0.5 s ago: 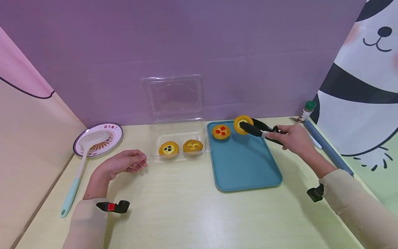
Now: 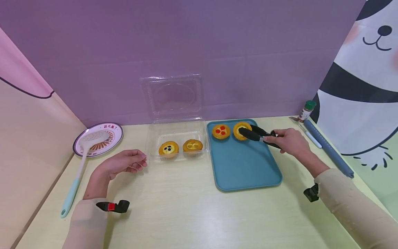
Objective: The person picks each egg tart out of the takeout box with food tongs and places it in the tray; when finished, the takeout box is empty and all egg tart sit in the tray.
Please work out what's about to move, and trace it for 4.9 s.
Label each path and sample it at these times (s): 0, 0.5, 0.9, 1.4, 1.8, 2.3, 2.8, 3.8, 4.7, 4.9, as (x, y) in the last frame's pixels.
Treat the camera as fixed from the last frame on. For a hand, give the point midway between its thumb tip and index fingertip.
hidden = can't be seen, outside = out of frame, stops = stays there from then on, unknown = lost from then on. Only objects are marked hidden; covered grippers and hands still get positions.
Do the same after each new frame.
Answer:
right hand: (260, 141) (259, 139) (259, 139) (259, 137) (261, 133) (262, 132) (261, 134) stops

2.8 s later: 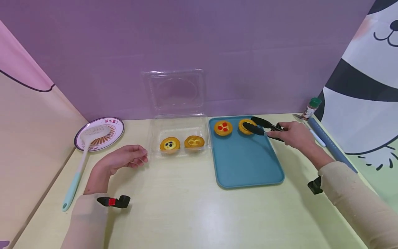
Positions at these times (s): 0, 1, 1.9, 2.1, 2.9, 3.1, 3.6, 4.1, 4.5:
black food tongs: (266, 129) (263, 129) (263, 129) (263, 128) (261, 123) (248, 122) (210, 131) (201, 136) (196, 138)
right hand: (264, 132) (262, 131) (261, 134) (261, 132) (258, 128) (246, 127) (211, 129) (197, 134) (191, 134)

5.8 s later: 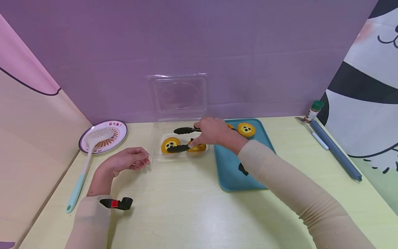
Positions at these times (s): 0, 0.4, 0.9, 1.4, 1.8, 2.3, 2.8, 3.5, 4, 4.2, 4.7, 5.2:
black food tongs: (191, 139) (189, 141) (186, 142) (186, 142) (187, 142) (190, 138) (199, 133) (224, 129) (251, 137) (256, 143) (255, 152) (254, 153)
egg tart with dark berries: (171, 146) (170, 146) (168, 146) (168, 146) (168, 146) (170, 142) (177, 134) (201, 127) (225, 134) (230, 139) (231, 149) (230, 151)
right hand: (187, 135) (185, 138) (183, 139) (183, 139) (183, 139) (187, 135) (198, 130) (225, 127) (251, 136) (256, 141) (254, 151) (253, 151)

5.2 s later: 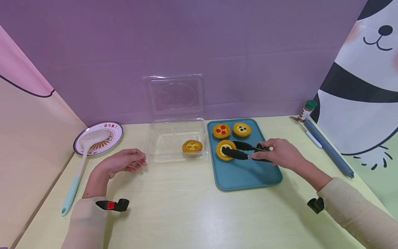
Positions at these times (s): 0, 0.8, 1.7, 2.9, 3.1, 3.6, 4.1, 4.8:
black food tongs: (249, 152) (250, 148) (252, 147) (209, 137) (208, 137) (205, 138) (203, 140) (203, 141)
right hand: (249, 150) (248, 145) (251, 144) (207, 134) (205, 134) (202, 136) stops

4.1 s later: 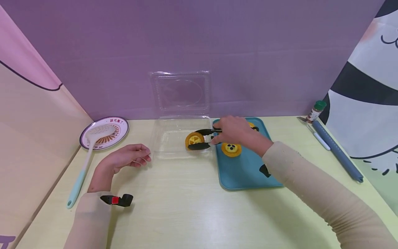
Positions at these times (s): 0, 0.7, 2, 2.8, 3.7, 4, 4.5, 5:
black food tongs: (208, 138) (208, 140) (213, 134) (220, 130) (266, 133) (277, 140) (277, 151) (277, 151)
egg tart with yellow fruit: (195, 141) (194, 141) (195, 136) (200, 130) (242, 128) (253, 135) (254, 146) (254, 147)
right hand: (206, 136) (205, 136) (212, 132) (220, 127) (267, 131) (276, 139) (275, 150) (275, 149)

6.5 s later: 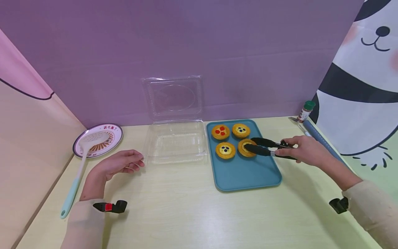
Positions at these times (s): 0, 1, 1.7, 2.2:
black food tongs: (274, 149) (273, 150) (288, 136) (298, 138)
right hand: (271, 146) (271, 147) (287, 134) (293, 142)

